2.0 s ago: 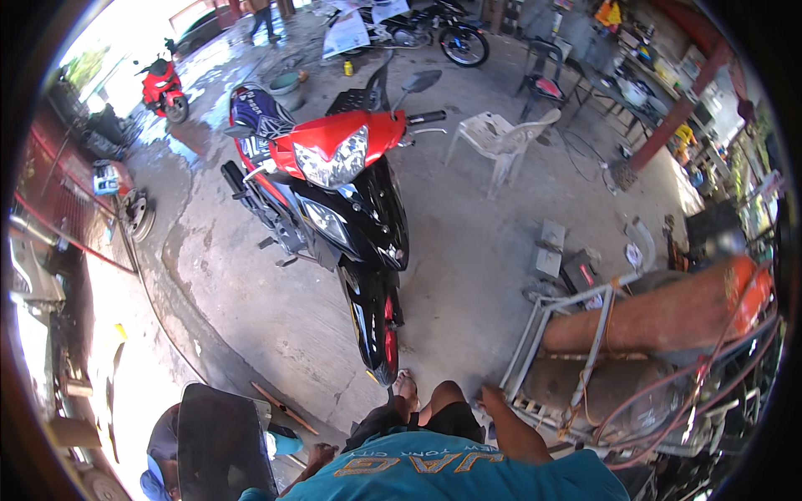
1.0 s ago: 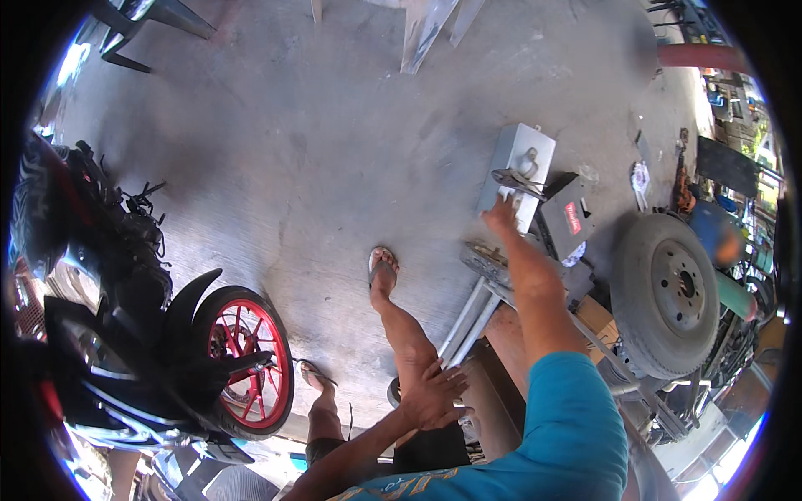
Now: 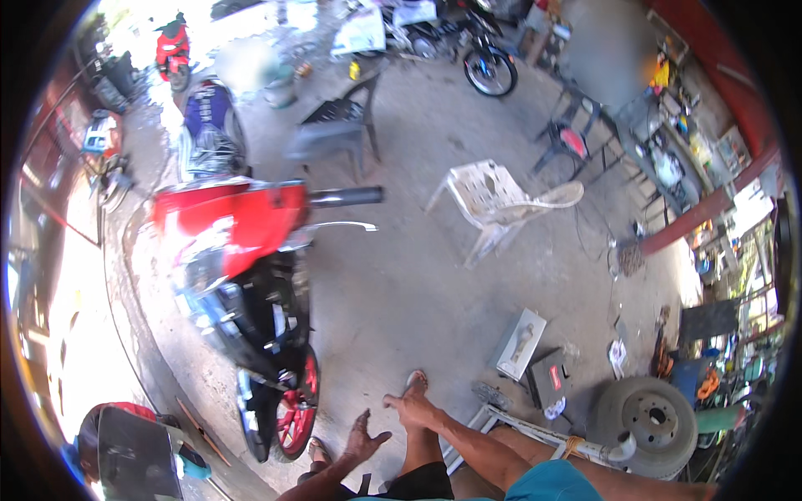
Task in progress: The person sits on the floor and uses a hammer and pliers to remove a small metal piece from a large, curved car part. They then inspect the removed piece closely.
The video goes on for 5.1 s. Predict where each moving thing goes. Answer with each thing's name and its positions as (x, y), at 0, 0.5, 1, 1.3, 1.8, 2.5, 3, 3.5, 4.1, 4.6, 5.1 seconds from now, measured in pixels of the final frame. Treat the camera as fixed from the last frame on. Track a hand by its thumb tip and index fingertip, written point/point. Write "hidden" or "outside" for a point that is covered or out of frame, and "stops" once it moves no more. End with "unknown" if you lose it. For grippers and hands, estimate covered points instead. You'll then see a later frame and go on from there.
metal locking pliers: (412, 421) (206, 490) outside outside hidden outside outside outside outside stops
left hand: (389, 434)/(366, 413) (263, 495)/(265, 476) outside outside outside outside outside outside outside stops
right hand: (402, 410)/(388, 403) (233, 478)/(231, 462) outside outside outside outside outside/(225, 500) outside outside stops

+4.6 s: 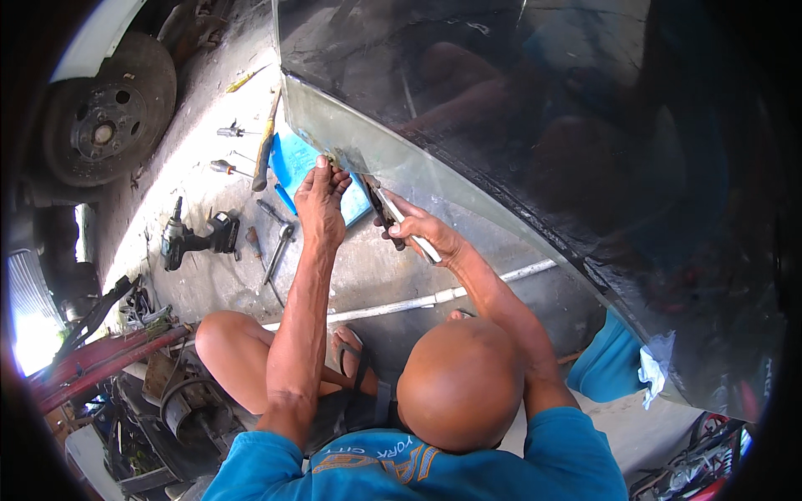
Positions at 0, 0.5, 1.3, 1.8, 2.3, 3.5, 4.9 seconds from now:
metal locking pliers: (386, 209) (383, 203) (384, 203) (387, 205) (399, 186) (429, 210) (399, 203)
left hand: (319, 159)/(332, 165) (316, 157)/(331, 165) (319, 157)/(334, 164) (383, 211)/(394, 198) (428, 181)/(408, 193) (443, 225)/(447, 210) (332, 172)/(333, 166)
right hand: (395, 230)/(375, 194) (390, 227)/(371, 190) (386, 219)/(371, 191) (394, 214)/(384, 202) (419, 193)/(409, 194) (456, 258)/(463, 264) (409, 231)/(390, 201)

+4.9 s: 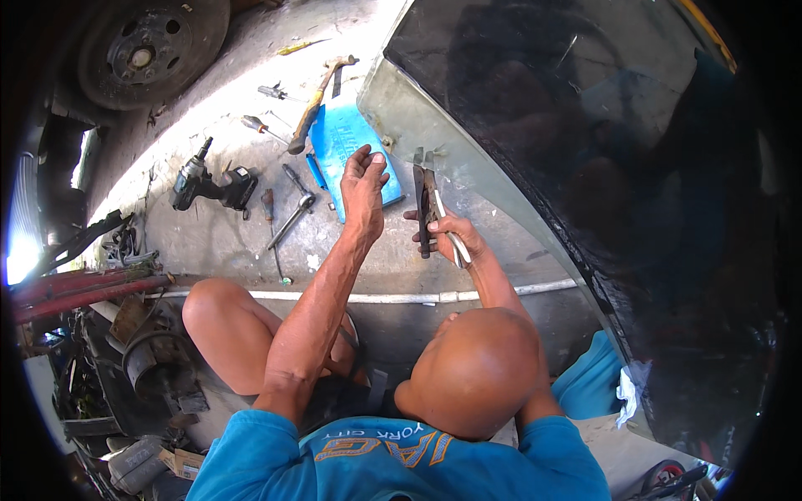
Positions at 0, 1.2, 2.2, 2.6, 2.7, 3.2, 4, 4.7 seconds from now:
metal locking pliers: (429, 200) (412, 197) (417, 198) (416, 199) (415, 197) (417, 186) (429, 184) (429, 184)
left hand: (378, 154)/(376, 150) (378, 146)/(371, 144) (377, 145)/(372, 143) (380, 151)/(373, 147) (382, 161)/(372, 152) (441, 193)/(418, 191) (445, 186)/(435, 195) (447, 188)/(431, 196)
right hand: (435, 227)/(418, 197) (410, 217)/(393, 179) (413, 216)/(398, 180) (409, 215)/(398, 191) (410, 213)/(398, 192) (419, 216)/(427, 169) (436, 239)/(436, 245) (436, 241)/(450, 243)

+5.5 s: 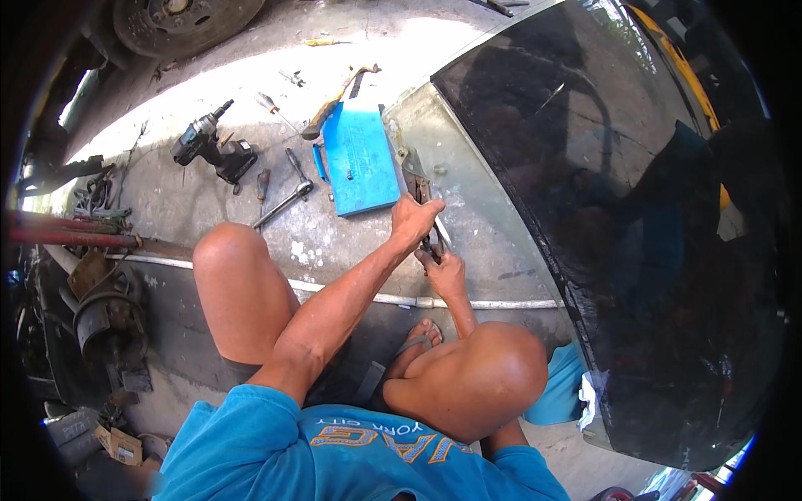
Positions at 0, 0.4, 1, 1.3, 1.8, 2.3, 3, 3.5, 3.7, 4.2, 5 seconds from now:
right hand: (418, 253)/(426, 256) (420, 256)/(432, 253) (441, 251)/(429, 253) (434, 251)/(423, 257) (438, 245)/(428, 264) (451, 235)/(435, 240) (424, 230)/(419, 233) (450, 255)/(432, 249) (437, 250)/(423, 254) (430, 245)/(423, 266) (429, 239)/(417, 234)

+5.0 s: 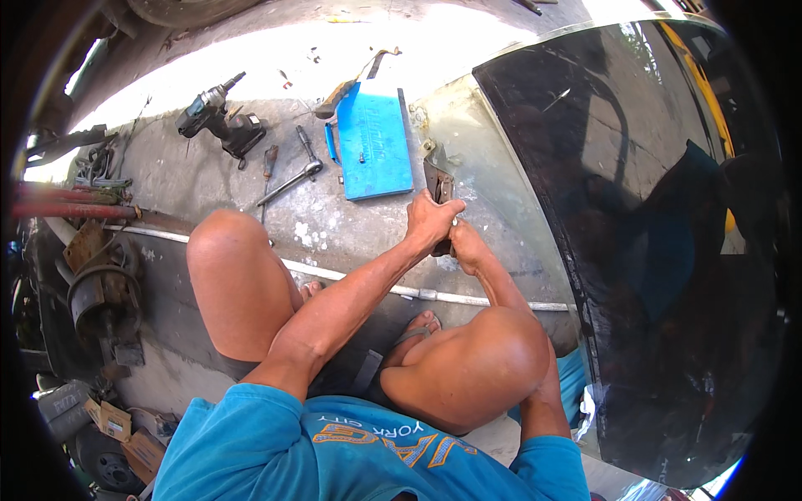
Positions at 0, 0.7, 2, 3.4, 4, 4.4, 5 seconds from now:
ratchet wrench with socket extension: (293, 182) (293, 182) (279, 164) (374, 163) (367, 160) (369, 217) (368, 166)
left hand: (461, 204)/(439, 203) (462, 194)/(440, 214) (293, 150)/(278, 155) (377, 175)/(384, 164) (382, 167)/(375, 158) (376, 154)/(366, 160) (376, 172)/(374, 159)
right hand: (440, 231)/(428, 225) (441, 223)/(440, 226) (427, 217)/(430, 219) stops

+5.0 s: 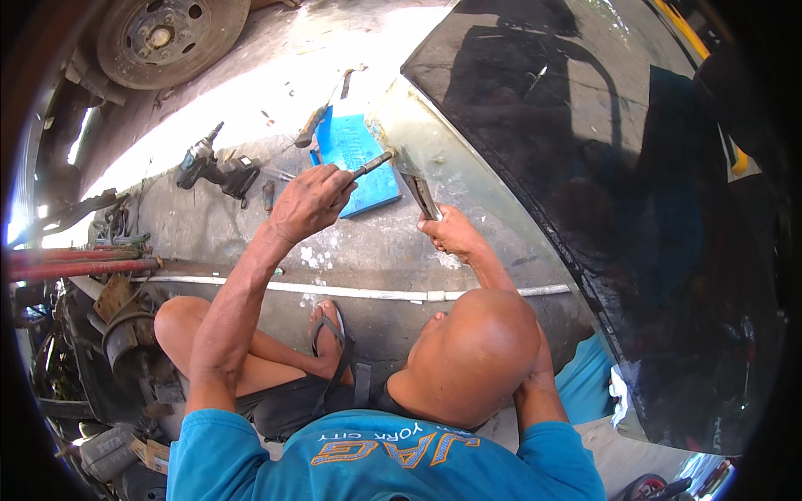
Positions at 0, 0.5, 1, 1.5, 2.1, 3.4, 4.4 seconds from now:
ratchet wrench with socket extension: (341, 183) (339, 232) (349, 241) (338, 231) (353, 247) (363, 254) (363, 254)
left hand: (351, 187)/(346, 175) (351, 181)/(341, 178) (330, 176)/(330, 188) (348, 188)/(340, 183) (340, 198)/(340, 205) (385, 159)/(381, 156) (381, 156)/(377, 157)

